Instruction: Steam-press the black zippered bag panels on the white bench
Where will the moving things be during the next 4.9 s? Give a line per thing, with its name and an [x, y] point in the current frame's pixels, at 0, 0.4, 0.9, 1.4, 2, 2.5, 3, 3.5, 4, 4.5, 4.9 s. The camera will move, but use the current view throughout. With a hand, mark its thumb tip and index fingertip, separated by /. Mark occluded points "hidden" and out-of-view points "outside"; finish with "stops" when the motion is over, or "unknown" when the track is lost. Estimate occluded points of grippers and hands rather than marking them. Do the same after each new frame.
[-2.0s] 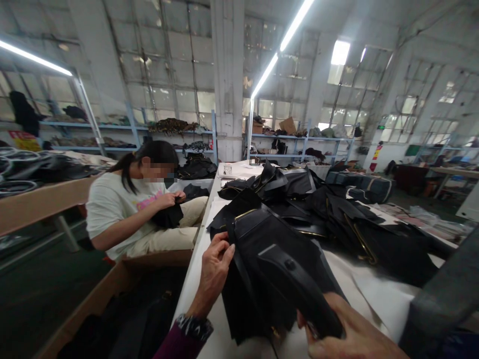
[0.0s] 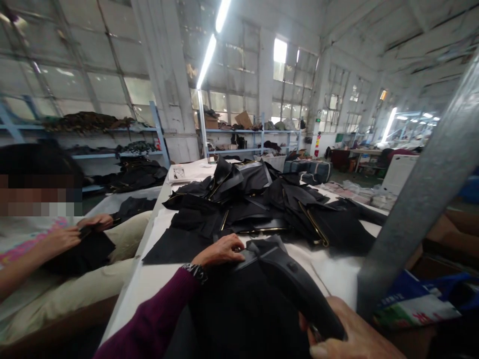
black handheld steamer: [298, 286] [317, 305] [273, 317] [261, 336] [320, 320] [302, 313] outside outside outside outside hidden
black zippered bag panel: [243, 309] [246, 323] outside outside outside outside outside outside outside outside outside
left hand: [244, 258]/[245, 253] [245, 265]/[237, 264] [227, 285]/[209, 290] [197, 316]/[177, 329] unknown
right hand: [314, 354]/[305, 339] outside/[318, 346] outside outside outside outside outside outside unknown

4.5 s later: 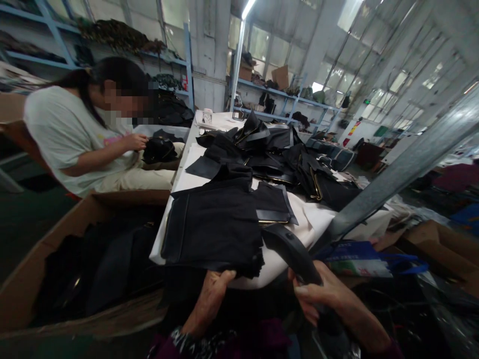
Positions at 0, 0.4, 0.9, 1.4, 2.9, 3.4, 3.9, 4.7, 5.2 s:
black handheld steamer: [295, 255] [288, 298] [284, 277] [280, 260] [299, 216] hidden hidden [291, 249] [304, 221]
black zippered bag panel: [213, 231] [208, 239] [206, 245] [206, 246] hidden hidden [250, 242] [246, 259] [247, 266]
left hand: [236, 268]/[237, 271] [238, 276]/[243, 283] [230, 290]/[222, 301] [215, 281]/[218, 294] unknown
right hand: [299, 291]/[293, 285] outside/[293, 338] unknown

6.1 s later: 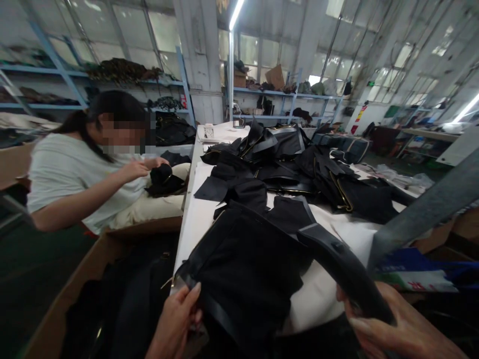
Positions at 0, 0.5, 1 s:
black zippered bag panel: [243, 274] [259, 266] [262, 277]
left hand: [198, 280]/[197, 299] [243, 219]/[237, 214] [255, 233]/[256, 227]

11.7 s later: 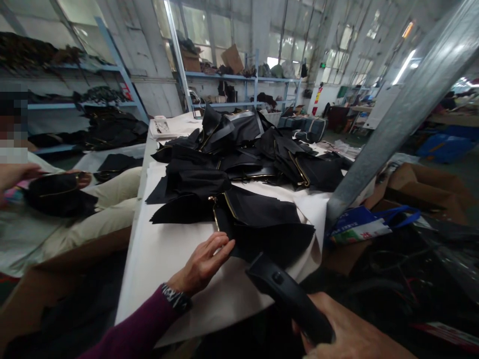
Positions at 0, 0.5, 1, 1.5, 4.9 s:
black handheld steamer: [289, 295] [312, 281] [297, 265] [280, 247] hidden
black zippered bag panel: [262, 227] [263, 221] [247, 203] [233, 243] [200, 249]
left hand: [223, 253]/[237, 245] [235, 243]/[243, 244] [238, 165]/[228, 174] [197, 209]/[200, 210] [171, 307]/[183, 331]
right hand: outside/[300, 330] [327, 345]/[319, 319] unknown

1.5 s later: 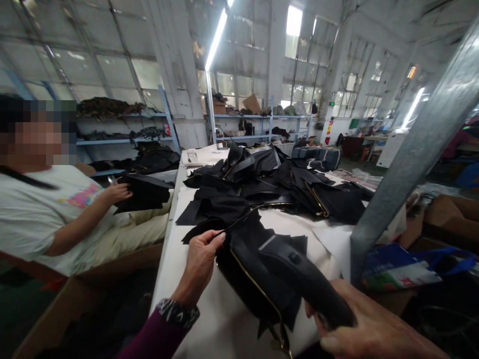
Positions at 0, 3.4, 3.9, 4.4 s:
black handheld steamer: [305, 277] hidden hidden [243, 353]
black zippered bag panel: [258, 269] [226, 273] stops
left hand: [229, 233]/[230, 235] [199, 331]/outside [193, 336]/outside [196, 341]/outside

